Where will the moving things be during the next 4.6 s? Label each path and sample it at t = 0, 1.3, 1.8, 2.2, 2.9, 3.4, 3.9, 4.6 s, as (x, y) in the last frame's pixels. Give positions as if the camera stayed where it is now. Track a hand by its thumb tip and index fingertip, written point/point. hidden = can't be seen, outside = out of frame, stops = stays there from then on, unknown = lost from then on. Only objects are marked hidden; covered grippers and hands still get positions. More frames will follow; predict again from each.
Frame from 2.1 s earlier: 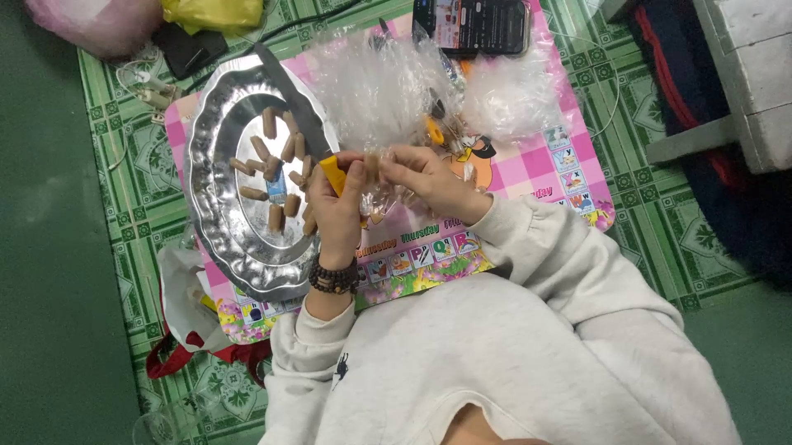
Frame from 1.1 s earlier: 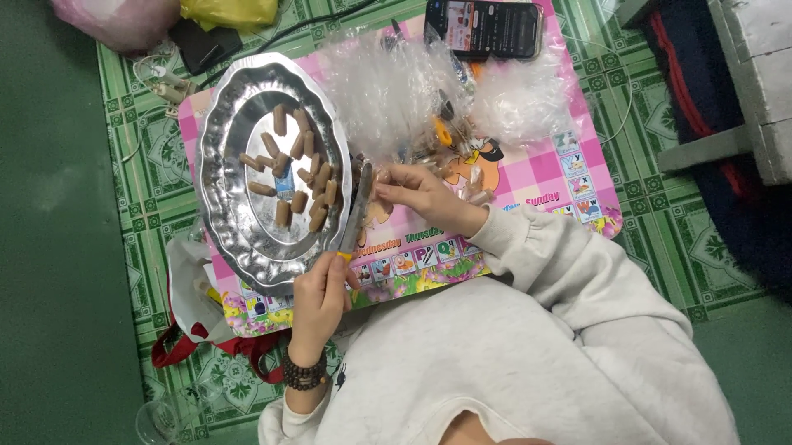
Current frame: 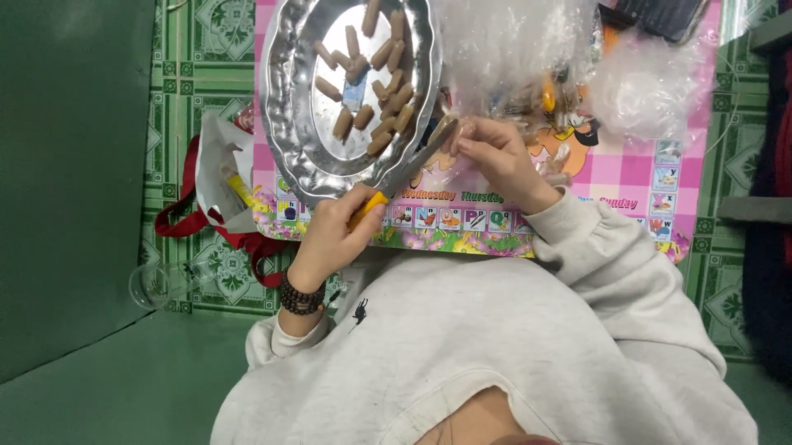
knife with yellow handle: (400, 177) (374, 172) (362, 174) (364, 174) (404, 132) (493, 89) (438, 109) (466, 123)
small brown sausage piece: (439, 132) (413, 150) (403, 143) (395, 145) stops
small clear plastic wrapper: (443, 151) (418, 161) (420, 160) (426, 162) (435, 169) (564, 151) (657, 94) (669, 92)
left hand: (381, 208)/(382, 204) (349, 206)/(357, 203) (340, 209)/(344, 211) (341, 205)/(343, 210) (407, 188)/(398, 152) (499, 166)/(487, 109) (444, 169)/(436, 111) (448, 177)/(473, 136)
right hand: (461, 142)/(458, 155) (426, 155)/(427, 169) (432, 152)/(434, 168) (441, 149)/(444, 164) (453, 178)/(466, 183) (593, 157)/(591, 156) (604, 117)/(615, 92) (603, 103)/(614, 73)

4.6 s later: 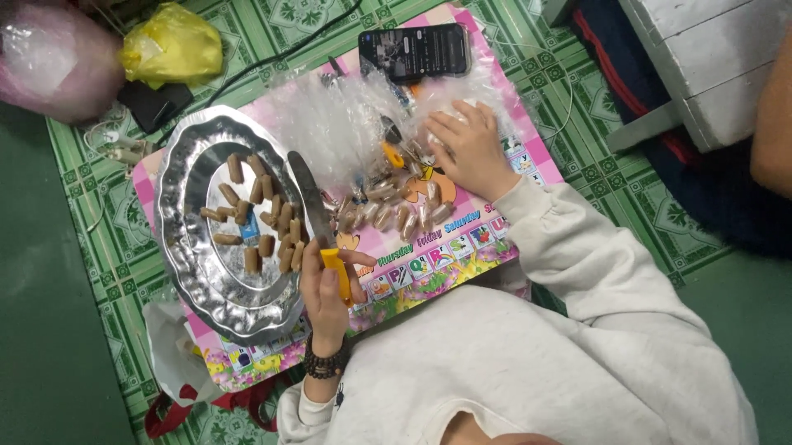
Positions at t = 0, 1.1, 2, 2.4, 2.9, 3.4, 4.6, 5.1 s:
knife with yellow handle: (318, 225) (360, 223) (356, 225) (353, 225) (353, 222) (348, 223) (356, 217) (350, 213)
left hand: (326, 271)/(333, 229) (370, 252)/(372, 245) (368, 253)/(368, 245) (365, 252)/(369, 245) (367, 252)/(369, 244) (362, 251)/(364, 244) (368, 248)/(369, 243) (363, 245)/(365, 240)
right hand: (431, 144)/(424, 121) (461, 78)/(448, 67) (424, 67)/(421, 56) (431, 63)/(437, 62) (424, 61)/(381, 49) (402, 74)/(370, 44) (410, 90)/(376, 24) (405, 88)/(399, 40)

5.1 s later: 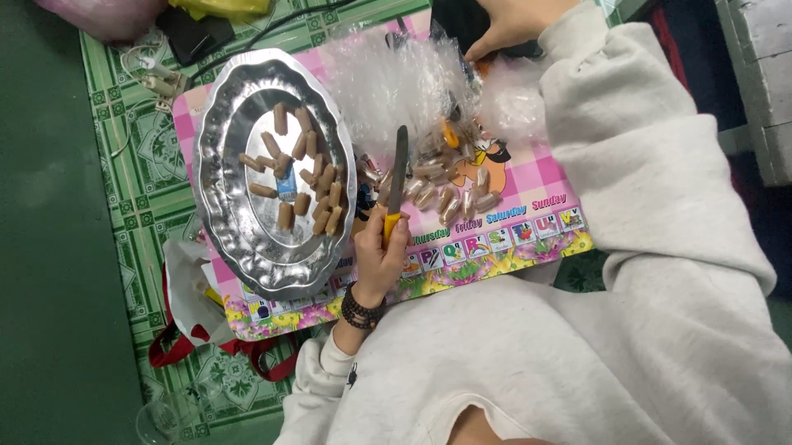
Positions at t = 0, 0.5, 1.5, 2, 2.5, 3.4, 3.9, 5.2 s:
knife with yellow handle: (396, 188) (401, 189) (400, 191) (404, 191) (401, 187) (378, 157) (364, 41) (346, 54)
bunch of keys with orange tag: (450, 129) (450, 129) (450, 129) (450, 129) (450, 129) (450, 129) hidden (409, 114)
stack of clear plastic sheets: (396, 90) (396, 90) (396, 90) (396, 90) (396, 90) (396, 90) (379, 84) (370, 90)
left hand: (404, 223)/(406, 219) (408, 225)/(408, 219) (407, 224)/(409, 219) (409, 227)/(410, 224) (409, 223)/(411, 219) (391, 209)/(394, 200) (399, 83)/(354, 80) (361, 103)/(339, 92)
right hand: (472, 59)/(476, 2) (524, 11)/(544, 4) (524, 17)/outside (492, 62)/outside (481, 41)/outside (512, 168)/(479, 156) (420, 157)/(397, 136) (402, 95)/(388, 63)

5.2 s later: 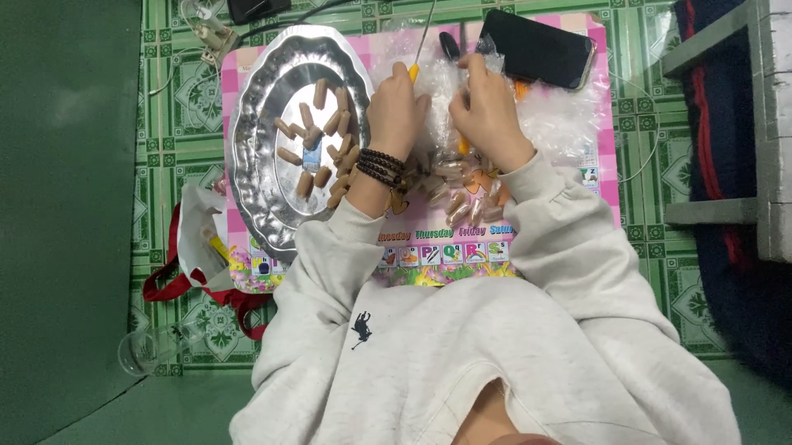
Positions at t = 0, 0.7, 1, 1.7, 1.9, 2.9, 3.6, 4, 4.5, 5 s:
knife with yellow handle: (420, 49) (413, 46) (386, 43) (403, 56) (406, 63) (421, 46) (406, 68) (411, 58) (373, 45) (427, 52)
bunch of keys with orange tag: (463, 117) (451, 92) (432, 108) (431, 112) (437, 116) (426, 100) (423, 94) (424, 92) (424, 82) (434, 87)
stack of clear plastic sheets: (436, 87) (430, 84) (429, 77) (432, 86) (438, 95) (418, 61) (416, 89) stops
left hand: (419, 97)/(402, 82) (417, 96)/(402, 81) (404, 84)/(390, 79) (414, 91)/(400, 69) (417, 88)/(404, 70) (414, 104)/(412, 85) (420, 107)/(400, 79) (420, 95)/(399, 77) (407, 69)/(392, 55) (430, 84)/(419, 79)
right hand: (464, 97)/(461, 65) (439, 94)/(440, 67) (424, 112)/(420, 89) (444, 115)/(440, 104) (468, 111)/(460, 101) (440, 96)/(439, 79) (427, 101)/(433, 96) (434, 108)/(437, 92) (431, 121)/(435, 91) (441, 130)/(436, 102)

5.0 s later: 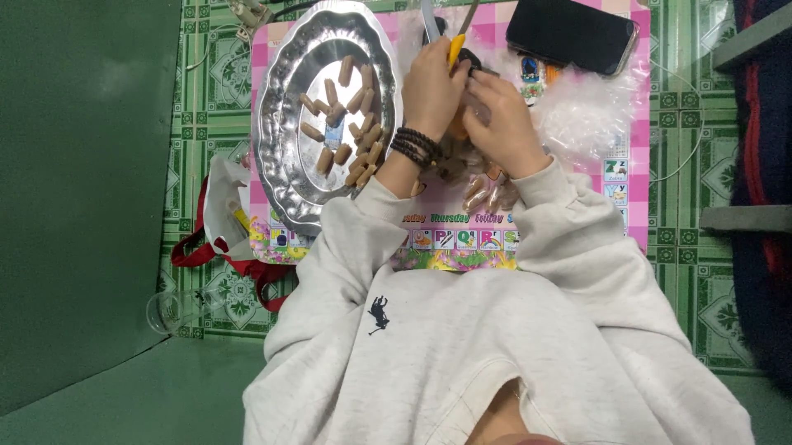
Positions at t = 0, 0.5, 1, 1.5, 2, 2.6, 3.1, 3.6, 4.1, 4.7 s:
knife with yellow handle: (463, 28) (449, 29) (398, 84) (455, 192) (453, 129) (460, 110) (468, 109) (465, 91) (465, 96) (457, 96)
small brown sausage piece: hidden (480, 202) (480, 202) (488, 198) (477, 159) (485, 127) (504, 123) (497, 122) stops
small clear plastic wrapper: hidden (480, 202) (480, 202) (488, 198) (477, 159) (487, 127) (511, 118) (502, 123) (501, 126) (494, 131)
bunch of keys with orange tag: (468, 68) (468, 75) (495, 76) stops
left hand: (463, 63)/(452, 58) (461, 52)/(449, 38) (417, 110)/(417, 97) (434, 222)/(440, 217) (472, 174)/(468, 154) (479, 144)/(475, 120) (484, 152)/(482, 133) (481, 144)/(479, 134) (485, 147)/(481, 139) (480, 144)/(476, 135)
right hand: (470, 114)/(467, 84) (530, 103)/(526, 85) (543, 148)/(538, 132) (489, 215)/(484, 200) (472, 166)/(471, 158) (497, 119)/(504, 113) (540, 104)/(541, 97) (492, 142)/(514, 101) (493, 139)/(521, 94) (492, 135)/(487, 131)

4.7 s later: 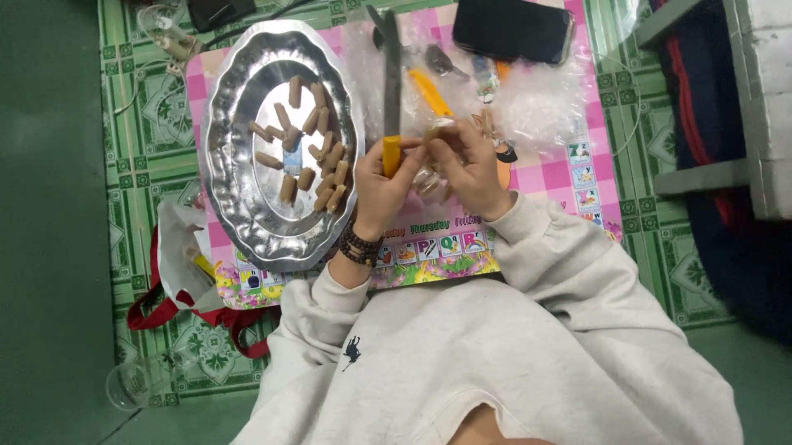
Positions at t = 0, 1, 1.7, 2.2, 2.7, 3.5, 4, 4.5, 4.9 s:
knife with yellow handle: (392, 105) (382, 97) (383, 99) (396, 102) (370, 129) (331, 201) (333, 198) (334, 206) (294, 186)
small brown sausage piece: (434, 133) (418, 131) (420, 136) (423, 137) (422, 137) (351, 154) (343, 162) (339, 163) (353, 167)
small clear plastic wrapper: (432, 138) (421, 149) (419, 155) (419, 162) (420, 157) (356, 171) (353, 173) (355, 172) (539, 95)
left hand: (424, 150)/(419, 142) (412, 138)/(409, 126) (401, 140)/(411, 130) (409, 146)/(410, 129) (378, 180)/(386, 174) (323, 243)/(319, 231) (323, 242)/(319, 232) (323, 250)/(318, 226) (299, 240)/(286, 210)
right hand: (434, 140)/(429, 136) (444, 125)/(435, 135) (445, 136)/(441, 139) (432, 146)/(432, 150) (445, 123)/(429, 148) (382, 136)/(372, 169) (377, 141)/(376, 175) (378, 142)/(377, 175) (582, 109)/(567, 82)

